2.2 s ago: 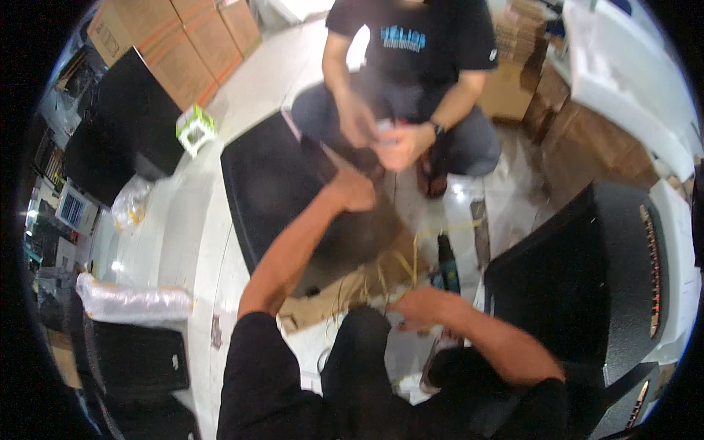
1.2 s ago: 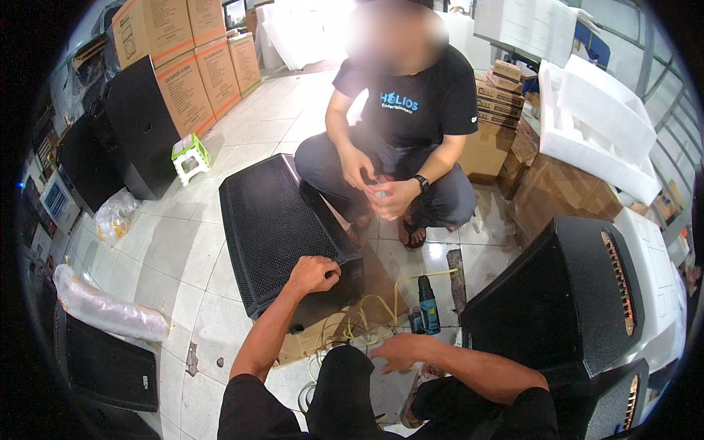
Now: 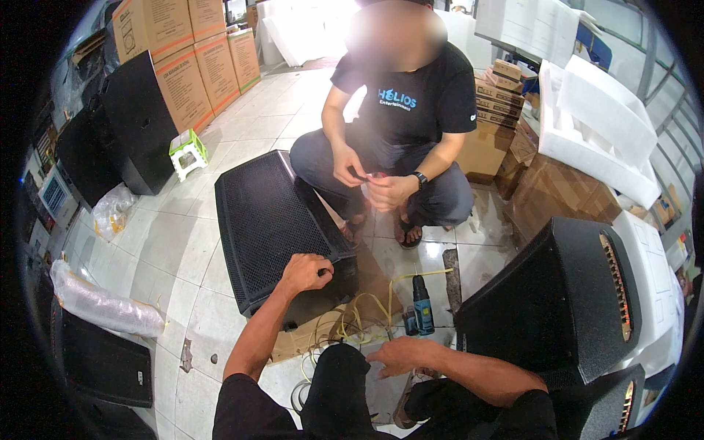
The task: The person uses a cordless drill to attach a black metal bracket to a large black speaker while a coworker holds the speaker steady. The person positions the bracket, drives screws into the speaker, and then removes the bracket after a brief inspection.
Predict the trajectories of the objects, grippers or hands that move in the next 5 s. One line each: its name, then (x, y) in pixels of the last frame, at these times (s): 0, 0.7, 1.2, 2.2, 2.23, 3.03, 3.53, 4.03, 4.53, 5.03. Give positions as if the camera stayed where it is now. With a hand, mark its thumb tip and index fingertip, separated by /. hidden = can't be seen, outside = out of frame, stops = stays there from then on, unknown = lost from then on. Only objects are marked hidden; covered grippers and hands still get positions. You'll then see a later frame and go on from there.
large black speaker with mesh grille: (277, 231) (277, 231) (273, 246) (266, 245) (271, 244) (281, 239) stops
left hand: (327, 274)/(327, 272) (330, 274)/(330, 272) (235, 281)/(232, 283) (238, 297)/(231, 299) (240, 296)/(233, 297) (232, 293)/(228, 296) (225, 297)/(225, 297) (223, 279)/(222, 291) stops
right hand: (381, 380)/(370, 360) (380, 381)/(368, 362) (381, 368)/(369, 352) (328, 257)/(329, 248) (343, 252)/(346, 244) (347, 250)/(358, 244) (362, 240)/(376, 235) (338, 404)/(330, 395) (352, 402)/(344, 390) (357, 399)/(350, 392)

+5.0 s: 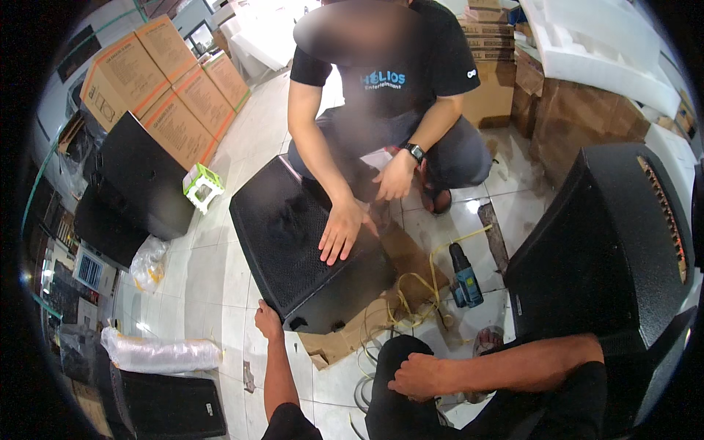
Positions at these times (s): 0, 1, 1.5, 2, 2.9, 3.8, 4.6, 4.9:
left hand: (260, 298)/(267, 308) (344, 300)/(349, 293) (344, 303)/(345, 298) (344, 301)/(341, 299) (340, 301)/(340, 297) (365, 287)/(364, 283) stops

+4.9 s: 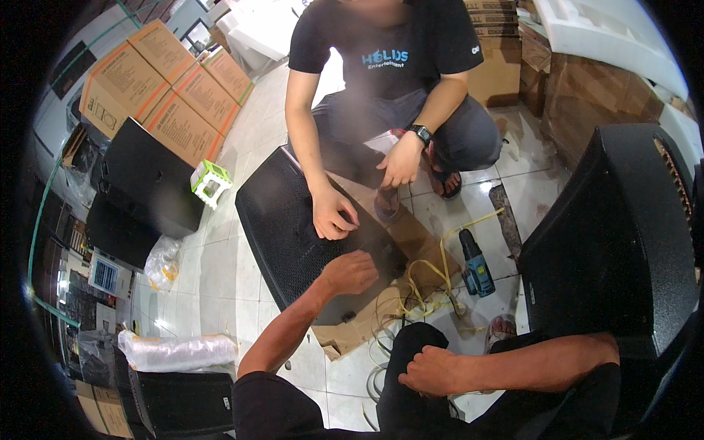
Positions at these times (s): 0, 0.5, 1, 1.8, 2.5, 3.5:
left hand: (374, 279)/(372, 276) (375, 278)/(371, 275) (373, 278)/(370, 275) (352, 235)/(343, 223) (287, 155)/(285, 149) (200, 384)/(180, 391)
right hand: (413, 385)/(416, 379) (418, 385)/(415, 378) (416, 384)/(416, 379) (430, 386)/(415, 371) (425, 359)/(414, 347) (441, 352)/(419, 337)

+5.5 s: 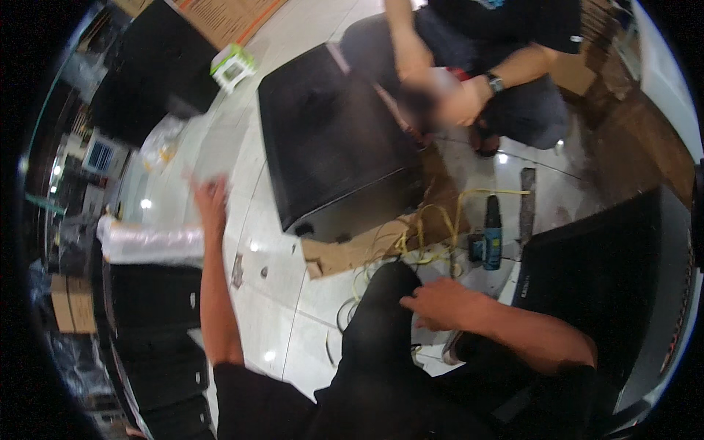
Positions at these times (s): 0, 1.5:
left hand: (220, 182)/(212, 180) (322, 143)/(313, 130)

